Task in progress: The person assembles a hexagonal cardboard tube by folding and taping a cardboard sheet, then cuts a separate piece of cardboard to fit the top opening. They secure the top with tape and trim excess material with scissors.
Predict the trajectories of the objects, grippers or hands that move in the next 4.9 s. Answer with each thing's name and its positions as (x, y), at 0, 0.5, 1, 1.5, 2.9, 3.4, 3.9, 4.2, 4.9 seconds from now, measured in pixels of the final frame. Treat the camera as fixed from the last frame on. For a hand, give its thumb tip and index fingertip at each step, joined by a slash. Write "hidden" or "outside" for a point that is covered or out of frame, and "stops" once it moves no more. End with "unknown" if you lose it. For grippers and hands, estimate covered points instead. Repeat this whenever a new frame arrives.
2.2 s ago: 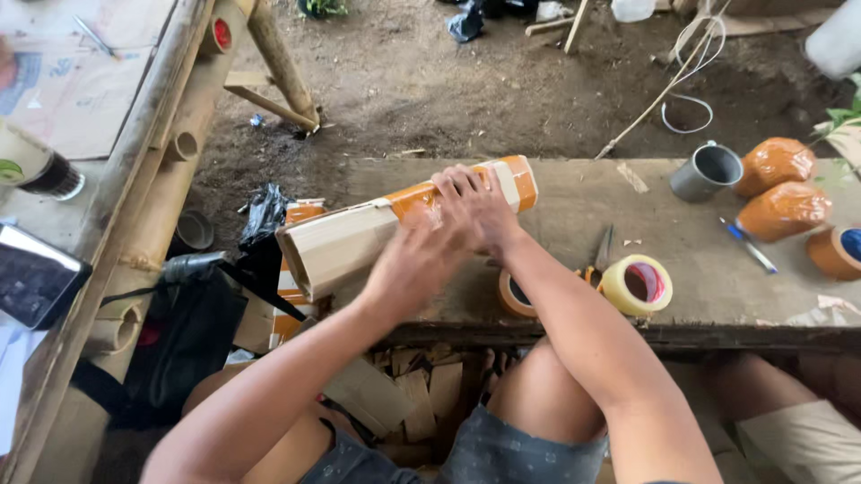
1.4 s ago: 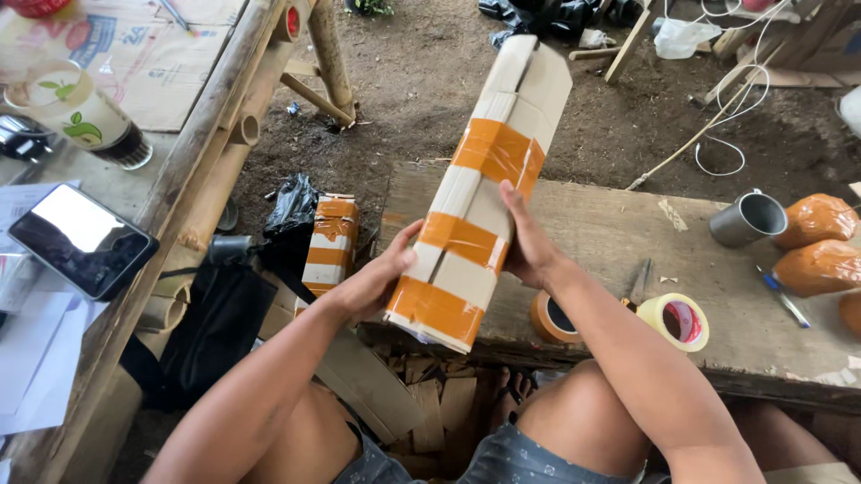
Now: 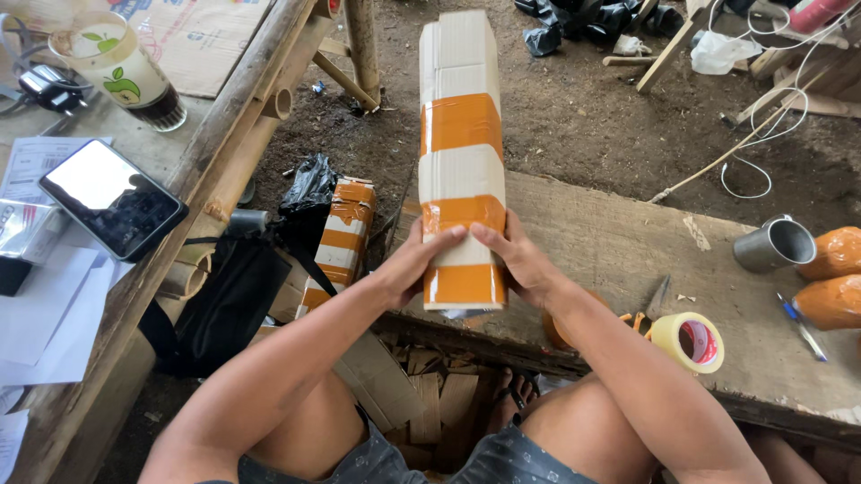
cardboard tube with orange tape stripes: (461, 161) (468, 164) (449, 174) (456, 192) (522, 237) (524, 230) (528, 234) (535, 224) (544, 242)
left hand: (460, 231)/(437, 217) (447, 219)/(430, 207) (426, 198)/(429, 198) (275, 149)/(346, 142) (440, 260)/(459, 217) (435, 255)/(439, 184) (437, 267)/(469, 215) (471, 289)/(471, 199) (500, 320)/(509, 211)
right hand: (476, 232)/(490, 208) (484, 236)/(485, 208) (474, 238)/(457, 230) (510, 229)/(540, 162) (581, 218)/(572, 162) (504, 277)/(485, 203) (507, 277)/(497, 229) (525, 268)/(537, 205) (550, 296)/(551, 228)

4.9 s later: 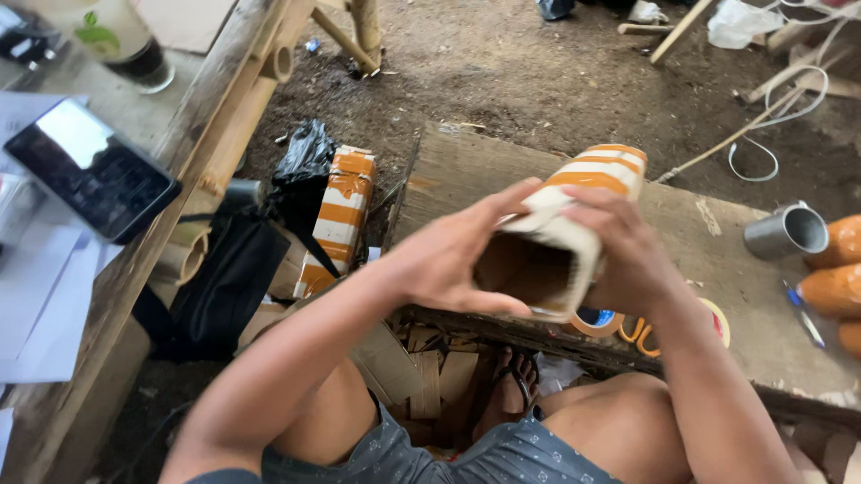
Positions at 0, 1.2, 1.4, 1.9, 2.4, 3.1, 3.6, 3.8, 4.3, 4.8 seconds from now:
cardboard tube with orange tape stripes: (562, 226) (497, 209) (498, 207) (487, 209) (464, 214) (551, 120) (476, 140) (487, 154) (486, 162) (486, 155)
long flat cardboard sheet: (381, 360) (381, 360) (381, 360) (381, 360) (381, 360) (381, 360) (381, 360) (381, 360) (381, 360) (354, 330)
left hand: (514, 306)/(530, 193) (351, 248)/(394, 201) (357, 237)/(402, 202) (333, 222)/(382, 193) (322, 180)/(332, 163) (413, 182)/(405, 165) (481, 228)/(432, 162) (471, 249)/(436, 182) (391, 229)/(385, 227) (353, 277)/(355, 270)
right hand: (562, 280)/(570, 211) (515, 296)/(507, 240) (509, 289)/(502, 240) (569, 195)/(577, 170) (577, 250)/(608, 200) (515, 194)/(538, 166) (479, 215)/(488, 190) (477, 214)/(488, 205) (499, 242)/(516, 221) (489, 263)/(489, 210)

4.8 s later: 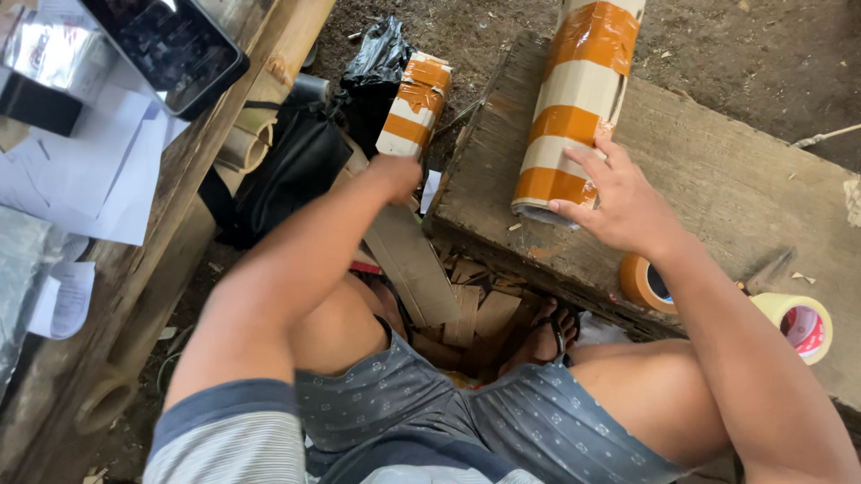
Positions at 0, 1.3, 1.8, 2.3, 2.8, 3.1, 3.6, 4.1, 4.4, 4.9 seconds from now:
long flat cardboard sheet: (404, 249) (552, 178) (574, 143) (589, 147) (625, 158) (624, 113) (621, 43) (519, 126) (517, 102) (490, 100)
left hand: (408, 196)/(410, 189) (438, 109)/(428, 76) (514, 166)/(496, 41) unknown
right hand: (555, 208)/(570, 148) (599, 234)/(590, 202) (648, 164)/(660, 143) (521, 277)/(520, 178) (569, 261)/(550, 247) (589, 221)/(579, 172) (565, 167)/(548, 158) (504, 342)/(499, 341) (482, 322)/(483, 317) (537, 317)/(530, 308)

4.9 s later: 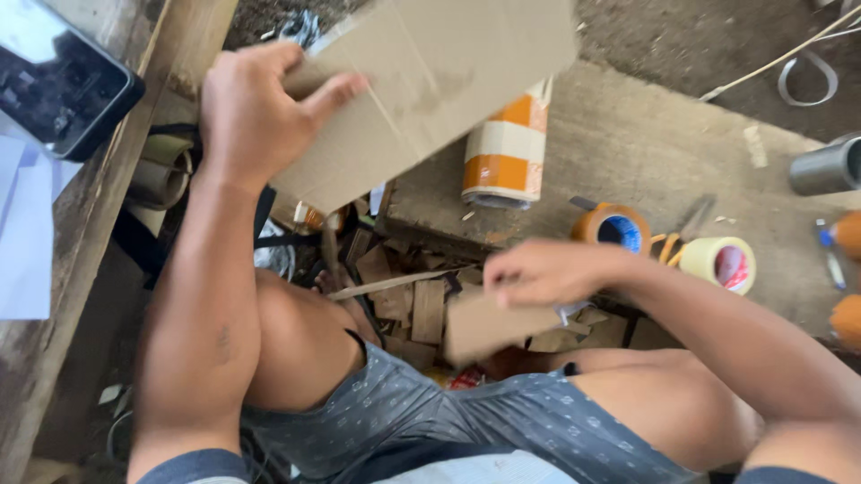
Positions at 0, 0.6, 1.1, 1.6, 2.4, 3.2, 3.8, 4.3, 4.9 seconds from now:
cardboard tube with orange tape stripes: (509, 145) (509, 145) (509, 145) (506, 61) stops
long flat cardboard sheet: (424, 94) (437, 298) (423, 273) stops
small square cardboard piece: (495, 323) (546, 161) (497, 194) (480, 196) (443, 181) (480, 176) (463, 169) (469, 182) (470, 188)
orange-handled scissors: (682, 235) (682, 235) (682, 235) (682, 235) (682, 235) (721, 179) (568, 214) (551, 233) (558, 238)
left hand: (359, 88)/(314, 81) (434, 286)/(415, 249) (464, 149)/(434, 133) (461, 202)/(440, 125) (453, 164)/(455, 161) (494, 156)/(500, 142) (469, 148)/(483, 146) (481, 162)/(491, 160) (482, 168)/(498, 163)
right hand: (505, 302)/(497, 295) (571, 153)/(570, 149) (514, 207)/(530, 188) (496, 203)/(522, 181) (685, 205)/(677, 208) (693, 170)/(714, 154) (565, 219)/(545, 212) (532, 232)/(534, 220) (542, 240)/(536, 221)

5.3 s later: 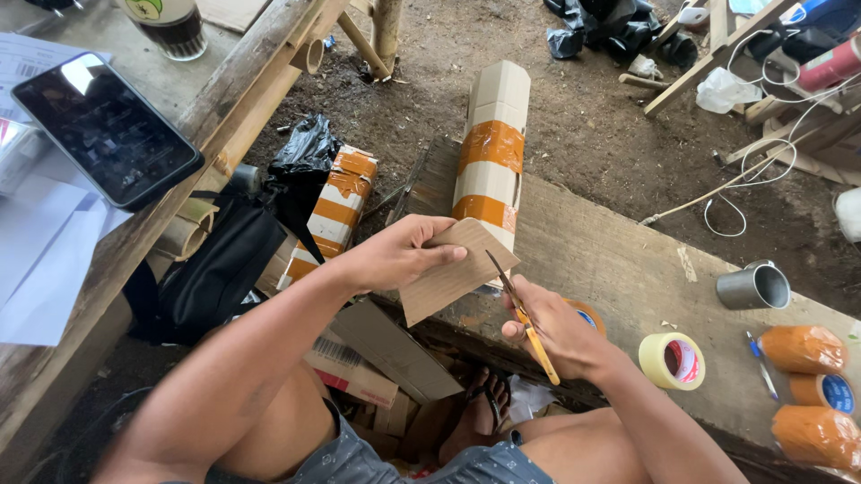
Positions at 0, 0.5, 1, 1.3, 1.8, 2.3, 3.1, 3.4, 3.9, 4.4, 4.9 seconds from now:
small square cardboard piece: (455, 270) (454, 270) (446, 287) (450, 305) (437, 179) (454, 213) (457, 235) (456, 234) (464, 261) (427, 252) (448, 247)
orange-handled scissors: (519, 312) (515, 301) (516, 308) (518, 307) (530, 283) (536, 289) (532, 294) (528, 293) (553, 310) (560, 282) (570, 277)
left hand: (465, 253)/(475, 250) (465, 254)/(474, 253) (461, 251)/(458, 275) (472, 271)/(458, 296) (413, 191)/(398, 176) (446, 227)/(461, 208) (451, 246)/(467, 231) (450, 244)/(466, 233) (461, 253)/(456, 279) (421, 239)/(431, 254) (441, 254)/(437, 226)
right hand: (498, 322)/(513, 306) (497, 320)/(523, 311) (490, 323)/(513, 313) (488, 326)/(510, 312) (522, 288)/(505, 305) (507, 300)/(508, 297) (497, 308)/(516, 310) (495, 308)/(517, 305) (493, 306)/(493, 274) (472, 299)/(485, 290) (529, 260)/(514, 273)

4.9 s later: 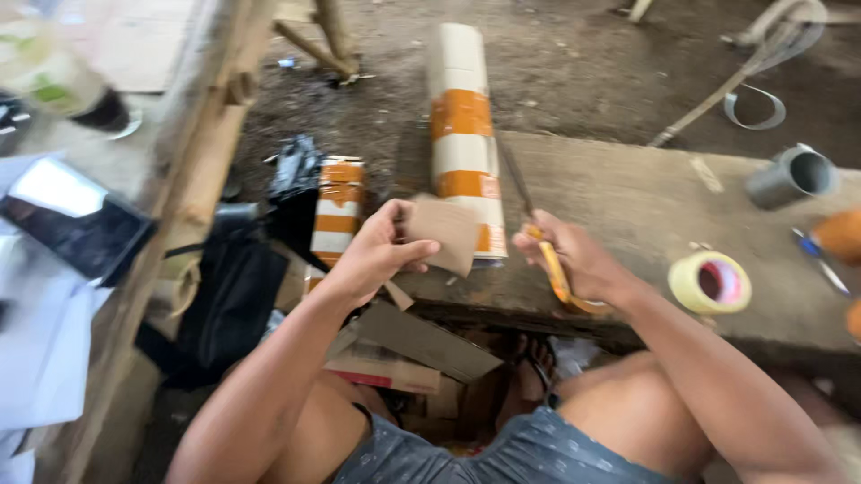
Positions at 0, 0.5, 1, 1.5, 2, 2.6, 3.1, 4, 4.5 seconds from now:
cardboard tube with orange tape stripes: (464, 145) (464, 145) (464, 145) (464, 145) (464, 150) (534, 130) (516, 206) (529, 205) (532, 210)
small square cardboard piece: (441, 234) (440, 227) (468, 280) (391, 241) (382, 177) (349, 123) (519, 195) (521, 187) (526, 194)
orange-handled scissors: (538, 239) (511, 250) (537, 218) (545, 197) (535, 216) (535, 216) hidden hidden hidden
left hand: (435, 243)/(426, 216) (435, 236)/(435, 212) (451, 284)/(453, 268) (378, 245)/(380, 202) (375, 188)/(361, 178) (338, 156)/(309, 98) (520, 268)/(503, 160) (525, 282)/(514, 156) (524, 295)/(512, 162)
right hand: (528, 224)/(519, 240) (504, 268)/(524, 265) (518, 241)/(537, 241) (547, 214)/(560, 191) (496, 238)/(455, 238) (528, 218)/(652, 72) (504, 272)/(590, 120) (502, 278)/(566, 167) (504, 284)/(565, 178)

